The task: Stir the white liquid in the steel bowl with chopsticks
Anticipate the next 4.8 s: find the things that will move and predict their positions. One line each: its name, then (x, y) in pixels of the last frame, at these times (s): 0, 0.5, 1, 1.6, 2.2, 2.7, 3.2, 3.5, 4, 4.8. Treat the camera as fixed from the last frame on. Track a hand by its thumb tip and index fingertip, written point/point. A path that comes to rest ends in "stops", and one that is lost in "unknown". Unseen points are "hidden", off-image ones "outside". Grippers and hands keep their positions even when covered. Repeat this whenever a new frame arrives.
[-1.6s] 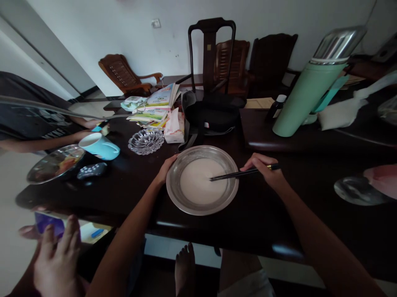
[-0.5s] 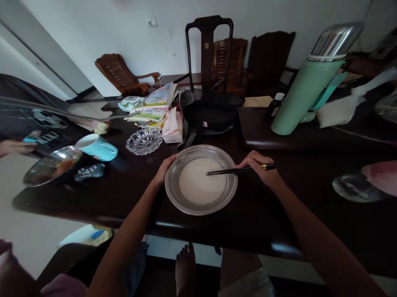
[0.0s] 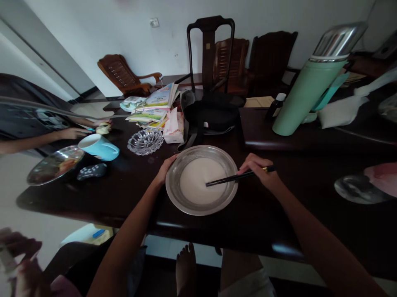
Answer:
pair of black chopsticks: (241, 177) (231, 175) (242, 173) (234, 174) (234, 179) (236, 172) (238, 175) (241, 173) (232, 179) (235, 174)

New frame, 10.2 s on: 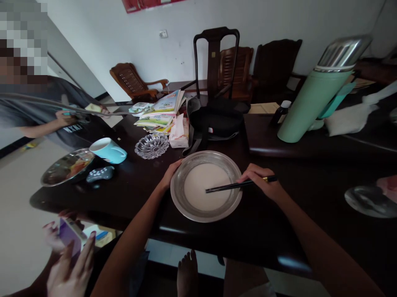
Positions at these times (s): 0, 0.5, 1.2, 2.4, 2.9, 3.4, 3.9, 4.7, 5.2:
pair of black chopsticks: (242, 185) (242, 178) (243, 178) (242, 182) (247, 178) (245, 181) (247, 182) (245, 177) (243, 183)

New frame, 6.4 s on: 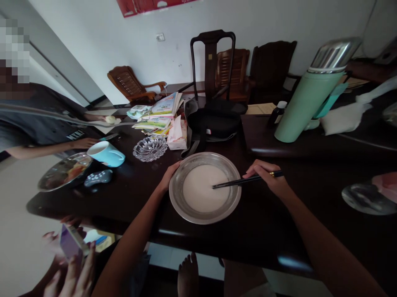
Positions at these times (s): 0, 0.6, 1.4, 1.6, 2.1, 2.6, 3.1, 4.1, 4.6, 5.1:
pair of black chopsticks: (247, 180) (243, 179) (242, 185) (245, 181) (242, 186) (245, 181) (243, 184) (243, 179) (243, 184) (245, 178)

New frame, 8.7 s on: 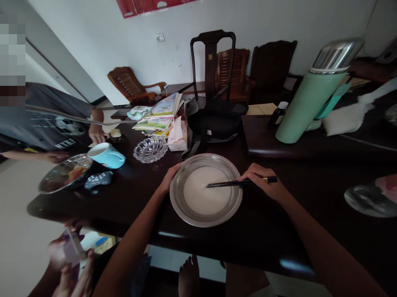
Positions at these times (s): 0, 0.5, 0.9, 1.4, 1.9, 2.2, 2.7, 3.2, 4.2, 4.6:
right hand: (249, 174)/(241, 179) (250, 173)/(242, 179) (252, 171)/(245, 179) (249, 173)/(243, 182) (252, 171)/(246, 179) (251, 173)/(244, 181) (255, 170)/(248, 176) (253, 170)/(246, 176) (253, 172)/(245, 179) (252, 175)/(243, 180)

